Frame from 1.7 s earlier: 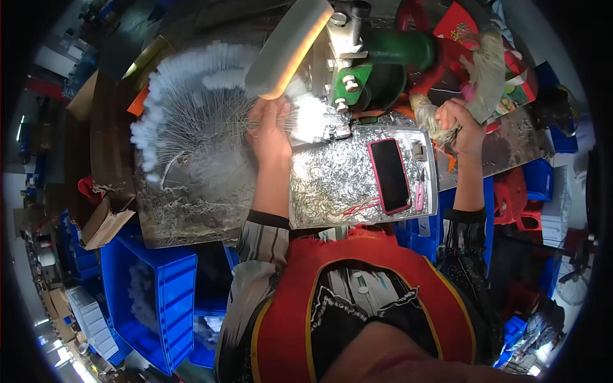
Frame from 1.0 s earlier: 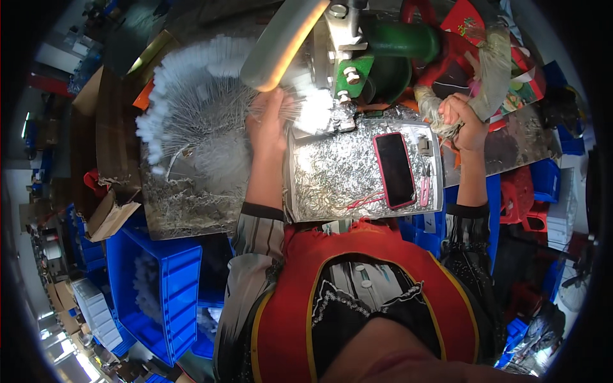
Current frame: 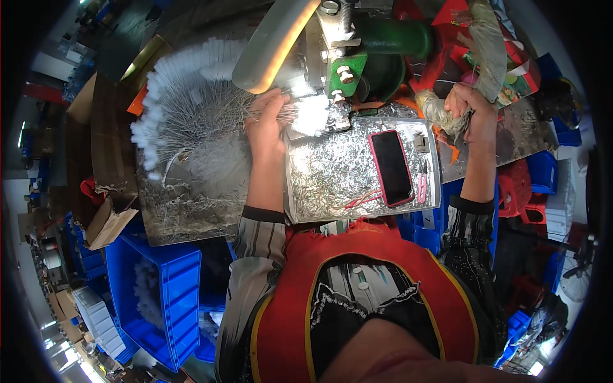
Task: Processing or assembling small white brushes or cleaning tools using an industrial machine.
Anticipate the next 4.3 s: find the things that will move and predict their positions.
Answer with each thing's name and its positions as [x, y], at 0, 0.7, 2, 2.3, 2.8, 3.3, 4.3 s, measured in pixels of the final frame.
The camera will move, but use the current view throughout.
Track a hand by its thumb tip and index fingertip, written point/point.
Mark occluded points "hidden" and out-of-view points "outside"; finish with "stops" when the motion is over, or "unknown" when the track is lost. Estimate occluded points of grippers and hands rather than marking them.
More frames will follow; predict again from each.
left hand: [281, 99]/[278, 93] [279, 106]/[276, 102] [273, 102]/[268, 99] [272, 103]/[266, 99] [269, 104]/[264, 97] [269, 102]/[263, 96] [274, 96]/[267, 89]
right hand: [460, 87]/[462, 103] [459, 86]/[461, 103] [459, 86]/[461, 103] [458, 85]/[461, 101] [459, 84]/[463, 106] [457, 88]/[462, 106] [450, 95]/[451, 111]

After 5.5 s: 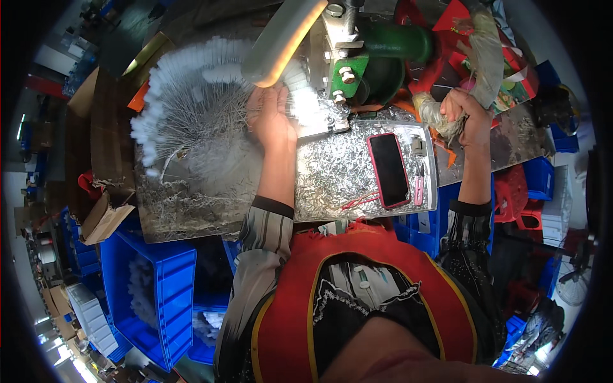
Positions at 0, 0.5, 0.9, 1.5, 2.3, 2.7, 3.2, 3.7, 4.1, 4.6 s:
left hand: [272, 89]/[264, 85] [276, 84]/[267, 80] [284, 97]/[279, 91] [277, 99]/[274, 95] [281, 93]/[277, 90] [279, 91]/[276, 88] [281, 91]/[279, 87] [279, 93]/[277, 90] [280, 93]/[276, 88] [276, 92]/[272, 87]
right hand: [456, 92]/[458, 108] [440, 97]/[439, 112] [457, 87]/[462, 108] [454, 91]/[456, 103] [440, 100]/[440, 112] [459, 87]/[464, 109] [443, 99]/[442, 112] [454, 92]/[455, 105] [460, 87]/[464, 108] [454, 90]/[457, 110]

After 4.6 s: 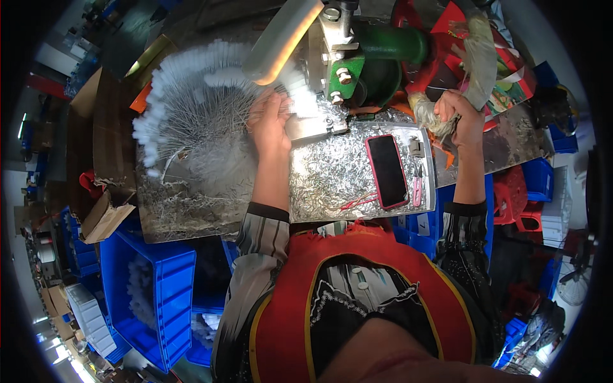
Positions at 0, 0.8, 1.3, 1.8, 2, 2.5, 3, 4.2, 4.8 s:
left hand: [276, 94]/[272, 89] [270, 97]/[268, 92] [273, 93]/[270, 89] [289, 82]/[286, 82] [286, 80]/[282, 80] [282, 84]/[278, 83] [289, 82]/[280, 81] [274, 84]/[274, 86] [276, 79]/[275, 84]
right hand: [450, 91]/[453, 110] [448, 94]/[449, 107] [453, 90]/[455, 105] [452, 90]/[455, 105] [450, 94]/[453, 107] [447, 96]/[447, 104] [450, 92]/[450, 104] [451, 94]/[454, 111] [441, 100]/[441, 115]

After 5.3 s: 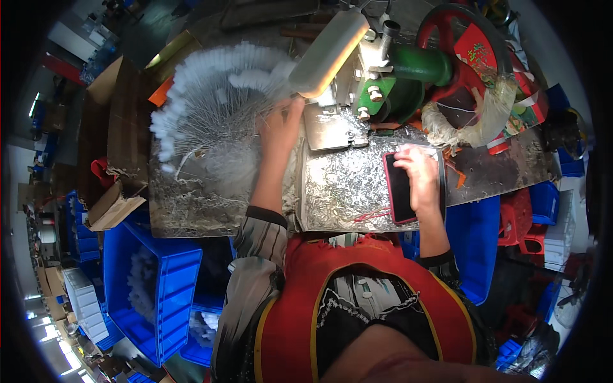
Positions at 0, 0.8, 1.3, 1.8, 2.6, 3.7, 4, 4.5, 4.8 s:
bunch of white wire brushes: [273, 94] [268, 91] [225, 157] [210, 185] [208, 164] [201, 175] [210, 175] [226, 179] [236, 177]
small bunch of white wire brushes: hidden hidden [292, 79] [292, 79] [292, 79] [302, 78] [297, 81] [277, 123] [280, 126]
left hand: [299, 100]/[288, 101] [247, 190]/[234, 173] [260, 174]/[246, 157] [227, 179]/[228, 175] [235, 170]/[226, 161] [219, 177]/[222, 163] [227, 180]/[234, 164] [248, 195]/[253, 178] [253, 194]/[260, 178]
right hand: [415, 155]/[406, 151] [241, 108]/[236, 108] [254, 195]/[256, 185] [263, 170]/[273, 167] [293, 160]/[301, 154] [280, 89]/[286, 93] [280, 99]/[285, 108] [265, 144]/[264, 153] [259, 149]/[262, 158]

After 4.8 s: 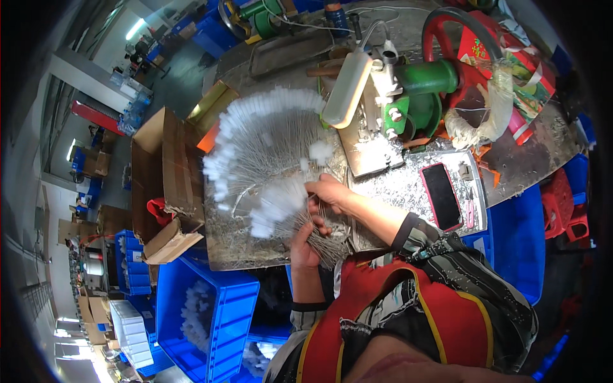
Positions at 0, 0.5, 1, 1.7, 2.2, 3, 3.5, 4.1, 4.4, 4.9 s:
bunch of white wire brushes: [287, 211] [282, 216] [261, 220] [309, 190] [266, 206] [251, 370] [311, 360] [305, 352] hidden hidden
small bunch of white wire brushes: [320, 161] [291, 173] hidden hidden hidden hidden hidden hidden hidden hidden
bunch of white wire brushes: hidden hidden hidden hidden hidden hidden hidden [224, 179] [224, 179] [225, 161]
left hand: [305, 225]/[310, 210] [296, 224]/[301, 212] [300, 206]/[284, 196] [337, 191]/[325, 180] [284, 263]/[289, 233] [264, 365]/[263, 370] [309, 370]/[303, 366] [299, 357]/[295, 353] [255, 274]/[245, 269] [242, 160]/[243, 166]
right hand: [305, 184]/[309, 192] [314, 212]/[318, 215] [307, 197]/[298, 171] [285, 202]/[265, 184] [317, 185]/[317, 178] [320, 229]/[312, 225] [336, 235]/[329, 231] [311, 218]/[307, 214] [266, 182]/[266, 178] [263, 162]/[262, 160]

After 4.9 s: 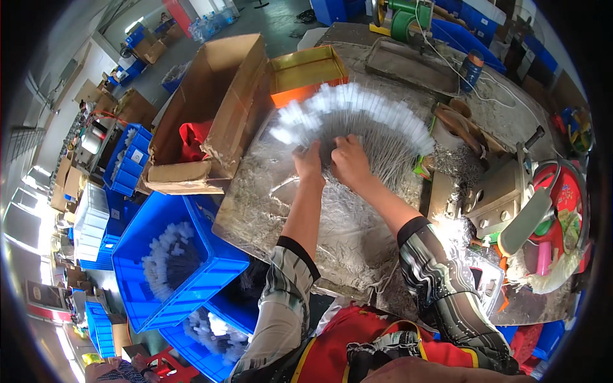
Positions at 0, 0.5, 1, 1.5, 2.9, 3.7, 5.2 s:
bunch of white wire brushes: [302, 132] [282, 151] [273, 174] [251, 199] [346, 196] [342, 208] [334, 202]
left hand: [316, 141]/[309, 146] [304, 157]/[302, 155] [297, 180]/[297, 175] [278, 201]/[272, 198] [355, 216]/[346, 206] [345, 219]/[334, 208] [332, 222]/[322, 210]
right hand: [338, 160]/[339, 157] [338, 167]/[338, 164] [317, 202]/[319, 199] [313, 173]/[310, 165] [367, 215]/[364, 217] [404, 213]/[393, 215] [356, 223]/[355, 221]

